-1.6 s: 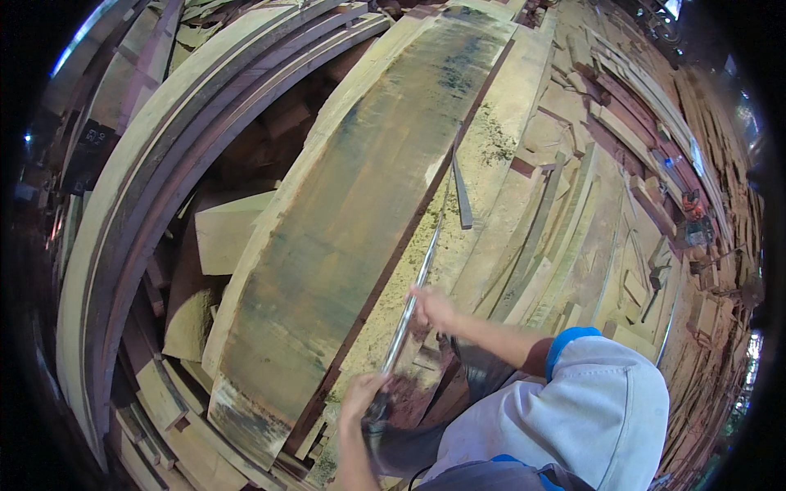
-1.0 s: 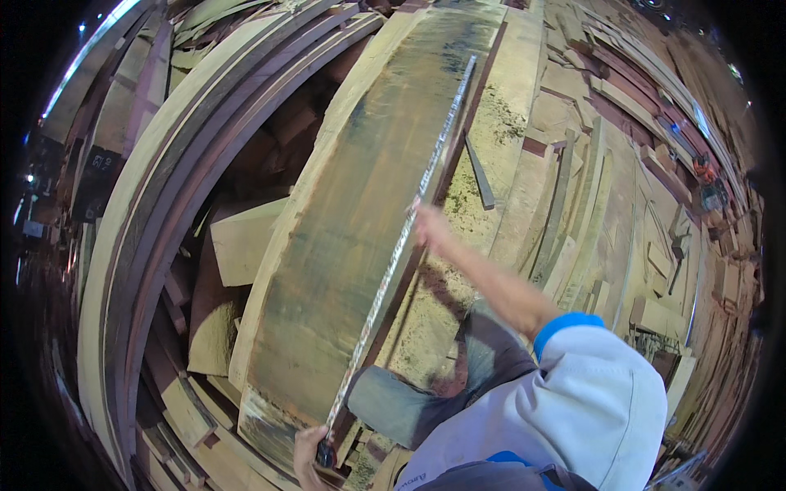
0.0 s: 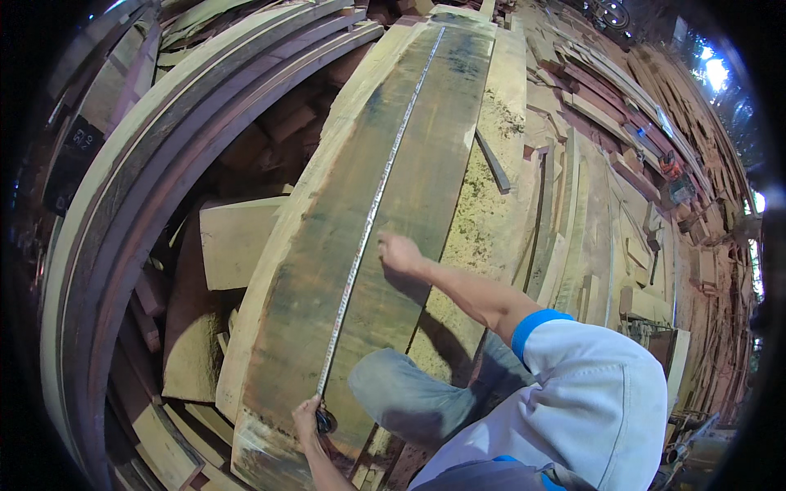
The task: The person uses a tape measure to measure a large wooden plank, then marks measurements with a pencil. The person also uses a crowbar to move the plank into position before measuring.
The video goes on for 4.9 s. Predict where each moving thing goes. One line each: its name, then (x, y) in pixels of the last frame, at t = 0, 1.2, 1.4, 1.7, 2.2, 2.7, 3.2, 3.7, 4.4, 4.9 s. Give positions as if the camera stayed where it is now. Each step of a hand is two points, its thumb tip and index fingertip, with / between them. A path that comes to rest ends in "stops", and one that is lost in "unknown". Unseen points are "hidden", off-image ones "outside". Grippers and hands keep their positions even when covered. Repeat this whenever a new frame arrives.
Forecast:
tape measure: (324, 420) (311, 368) (307, 366) (303, 360) (307, 359) (307, 372) (299, 402) (302, 402) (290, 436) (289, 440)
left hand: (317, 397)/(321, 405) (304, 341)/(307, 352) (301, 338)/(304, 349) (298, 333)/(300, 345) (302, 331)/(304, 343) (301, 344)/(302, 356) (290, 377)/(292, 387) (292, 378)/(292, 385) (281, 416)/(281, 425) (280, 424)/(280, 432)
right hand: (382, 247)/(377, 235) (360, 255)/(345, 222) (358, 254)/(343, 220) (358, 254)/(342, 221) (362, 248)/(341, 222) (368, 245)/(345, 224) (368, 242)/(345, 223) (369, 242)/(346, 222) (373, 236)/(348, 218) (374, 234)/(349, 217)

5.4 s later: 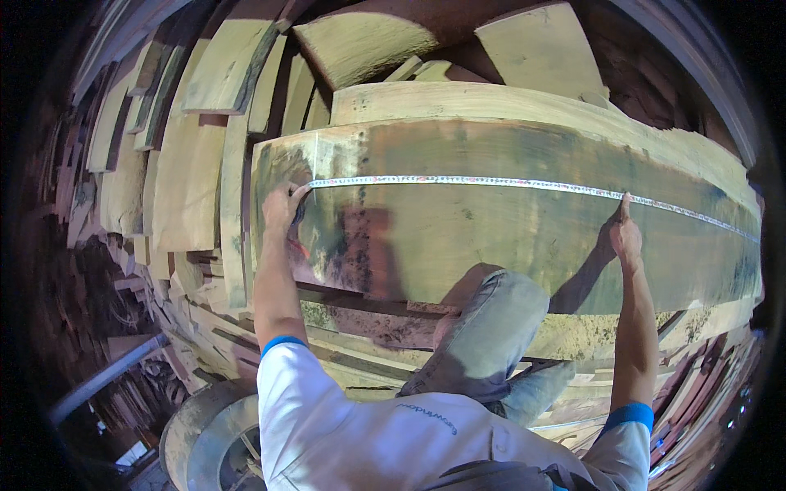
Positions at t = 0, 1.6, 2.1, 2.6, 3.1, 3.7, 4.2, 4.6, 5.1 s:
left hand: (309, 188)/(298, 194) (322, 180)/(313, 181) (310, 176)/(311, 172) (312, 175)/(301, 177) (316, 177)/(312, 173) stops
right hand: (619, 226)/(628, 194) (577, 311)/(585, 293) (533, 310)/(536, 298) (531, 302)/(532, 293) (540, 310)/(540, 297) stops

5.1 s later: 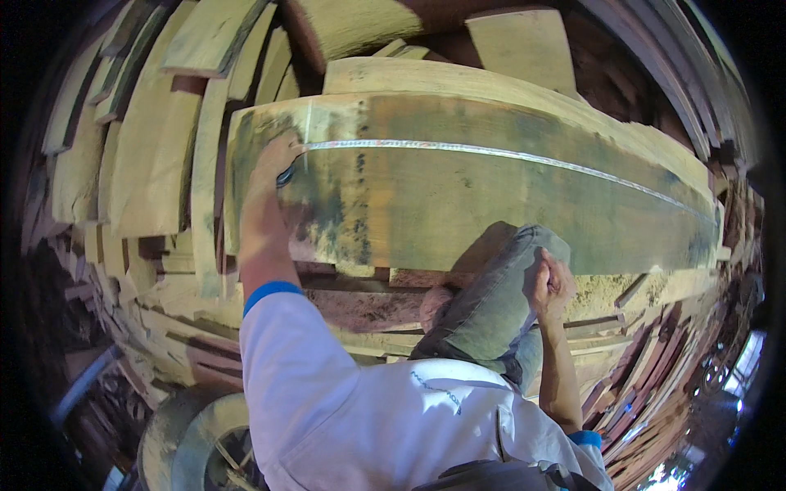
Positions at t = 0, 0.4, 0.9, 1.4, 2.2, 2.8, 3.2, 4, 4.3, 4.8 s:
tape measure: (286, 174) (275, 172) (273, 169) (275, 170) (283, 175) (283, 175) (275, 174) stops
left hand: (303, 148)/(295, 149) (289, 145)/(286, 136) (292, 147)/(287, 138) (293, 144)/(280, 147) (299, 150)/(289, 151) (300, 149)/(289, 151) (291, 147)/(280, 152) stops

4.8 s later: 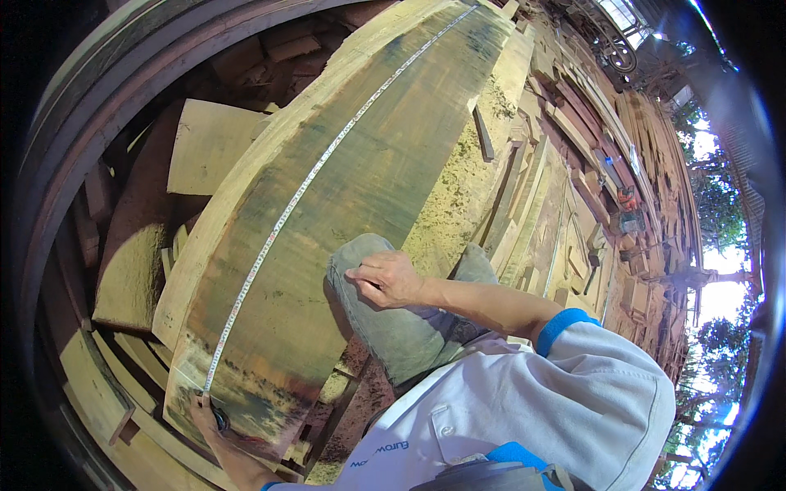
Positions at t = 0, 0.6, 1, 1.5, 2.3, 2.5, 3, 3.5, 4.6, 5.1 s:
tape measure: (220, 419) (220, 403) (223, 406) (221, 408) (220, 407) (218, 407) (218, 409) (218, 404) (219, 406) (206, 409)
left hand: (205, 395)/(205, 404) (209, 388)/(208, 395) (208, 389)/(208, 394) (207, 391)/(207, 394) (207, 389)/(207, 396) (207, 390)/(207, 398) (206, 388)/(206, 398) (206, 386)/(205, 396) (206, 389)/(206, 395) (197, 392)/(192, 391)
right hand: (363, 282)/(355, 276) (376, 269)/(364, 265) (380, 269)/(367, 265) (379, 267)/(367, 263) (377, 269)/(365, 266) (378, 269)/(365, 266) (378, 269)/(365, 266) (376, 268)/(365, 266) (376, 268)/(364, 265) (369, 286)/(360, 279)

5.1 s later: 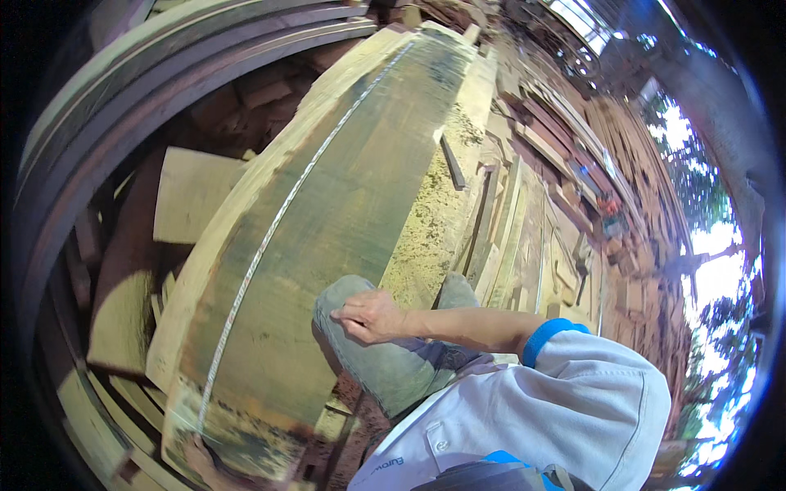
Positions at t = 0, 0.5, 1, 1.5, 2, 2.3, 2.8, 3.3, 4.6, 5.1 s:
right hand: (349, 322)/(340, 316) (347, 324)/(337, 319) (346, 323)/(338, 319) (349, 320)/(339, 316) (356, 307)/(343, 305) stops

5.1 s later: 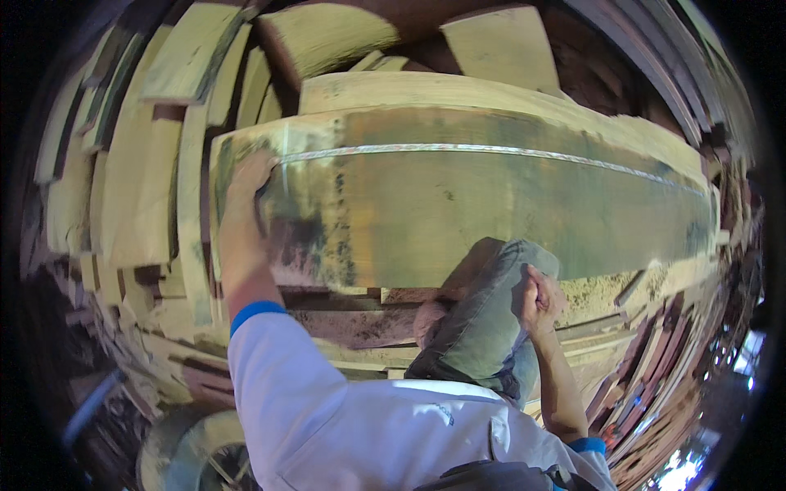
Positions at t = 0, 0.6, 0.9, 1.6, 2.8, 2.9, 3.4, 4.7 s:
right hand: (532, 281)/(530, 270) (562, 295)/(557, 284) (539, 325)/(533, 321) (540, 333)/(537, 338) (524, 349)/(521, 349) (523, 352)/(520, 353) (521, 352)/(520, 352) (569, 344)/(567, 339)

